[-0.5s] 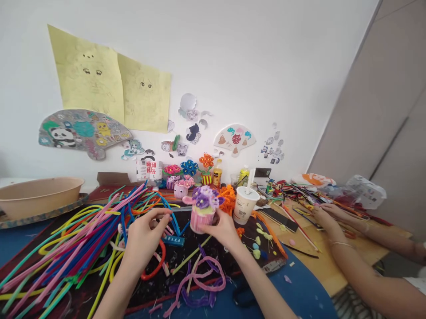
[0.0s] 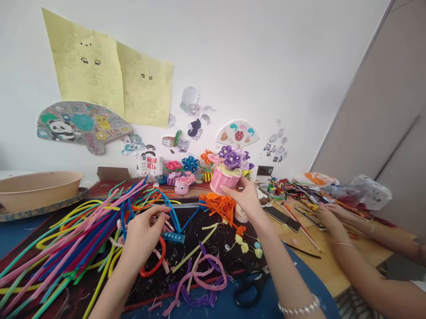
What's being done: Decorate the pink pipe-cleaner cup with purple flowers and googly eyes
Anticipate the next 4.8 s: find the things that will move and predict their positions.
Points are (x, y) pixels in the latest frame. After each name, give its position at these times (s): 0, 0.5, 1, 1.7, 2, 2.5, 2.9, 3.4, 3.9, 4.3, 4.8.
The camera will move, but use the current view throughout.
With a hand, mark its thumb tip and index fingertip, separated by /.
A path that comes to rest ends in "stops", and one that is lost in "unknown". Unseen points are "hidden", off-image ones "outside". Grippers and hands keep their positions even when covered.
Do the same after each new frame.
pink pipe-cleaner cup with purple flowers: (226, 176) (201, 196) (192, 205) (178, 204) (172, 197) (165, 192) (162, 190) (162, 190) (162, 191) (155, 190) (154, 190)
small blue box with white lettering: (174, 237) (174, 237) (174, 237) (174, 237) (172, 239) (187, 213) (166, 237) stops
left hand: (168, 213)/(171, 212) (163, 216)/(170, 207) (189, 225)/(184, 215) (180, 219)/(171, 204) (172, 209)/(170, 203) (163, 206)/(164, 204) (160, 203)/(161, 198) (161, 202)/(162, 198) (161, 203)/(163, 199) (151, 202)/(157, 198) (152, 202)/(156, 197)
right hand: (221, 187)/(226, 177) (197, 206)/(204, 193) (187, 219)/(194, 205) (195, 208)/(187, 200) (180, 246)/(181, 239) (188, 216)/(190, 215) (196, 216)/(191, 217) (228, 216)/(217, 205) (235, 216)/(223, 205) (236, 213)/(224, 206) (236, 211)/(226, 203)

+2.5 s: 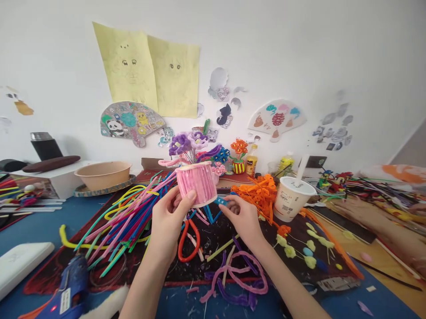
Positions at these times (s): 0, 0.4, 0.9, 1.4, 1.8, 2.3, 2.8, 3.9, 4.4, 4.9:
pink pipe-cleaner cup with purple flowers: (196, 178) (193, 175) (194, 176) (194, 177) (187, 175) (186, 175) (226, 200) (231, 206) (233, 204) (236, 199)
small blue box with white lettering: (218, 201) (199, 222) (199, 222) (199, 222) (199, 222) (199, 222) (199, 222) (199, 222) hidden hidden
left hand: (195, 192)/(196, 190) (192, 188)/(193, 184) (193, 188)/(194, 184) (193, 189)/(195, 185) (184, 186)/(189, 183) (184, 187)/(188, 182) unknown
right hand: (220, 204)/(221, 203) (228, 205)/(223, 206) (264, 209)/(251, 196) (273, 210)/(258, 196) (275, 207)/(259, 197) (275, 205)/(262, 195) (237, 210)/(228, 197) (226, 213)/(228, 201) (225, 208)/(226, 194) (230, 207)/(228, 193)

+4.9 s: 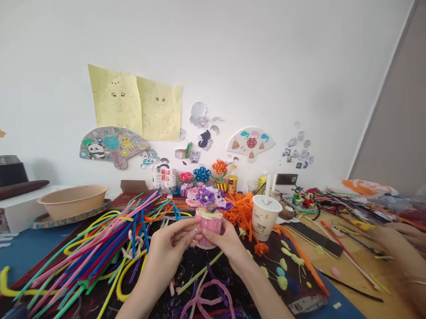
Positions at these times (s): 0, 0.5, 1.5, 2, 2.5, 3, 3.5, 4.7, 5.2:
pink pipe-cleaner cup with purple flowers: (208, 222) (206, 224) (202, 226) (203, 226) (204, 224) (202, 225) (199, 223) (206, 221) (221, 217)
left hand: (200, 233)/(202, 226) (205, 235)/(201, 237) (201, 234)/(206, 233) (200, 233)/(207, 229) (200, 234)/(201, 233) (198, 234)/(203, 232) (193, 231)/(196, 227) (201, 236)/(201, 232) (164, 212)/(162, 210)
right hand: (202, 231)/(204, 216) (205, 233)/(203, 218) (208, 229)/(199, 219) (203, 232)/(200, 218) (204, 229)/(203, 216) (206, 228)/(199, 217) (198, 249)/(198, 218) (206, 243)/(209, 214) (216, 232)/(221, 210)

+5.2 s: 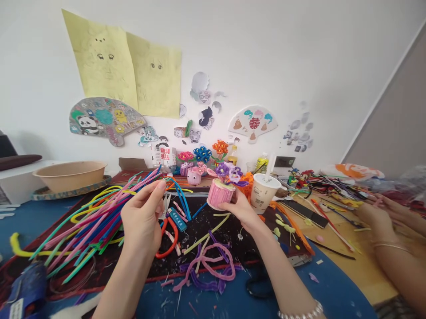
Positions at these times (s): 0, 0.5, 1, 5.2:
pink pipe-cleaner cup with purple flowers: (222, 191) (212, 209) stops
left hand: (168, 183)/(165, 182) (114, 176)/(115, 181) (114, 176)/(114, 183) (206, 212)/(203, 216)
right hand: (217, 205)/(222, 186) (210, 225)/(210, 202) (233, 221)/(229, 210) unknown

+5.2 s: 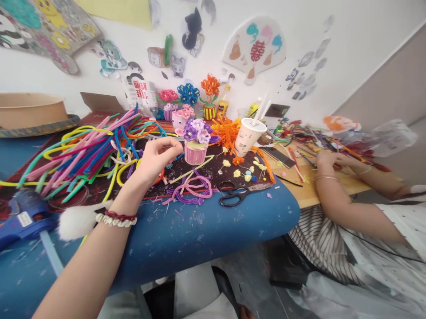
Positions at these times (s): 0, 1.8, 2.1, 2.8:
left hand: (183, 150)/(181, 154) (160, 132)/(160, 141) (165, 134)/(165, 144) (179, 148)/(178, 153)

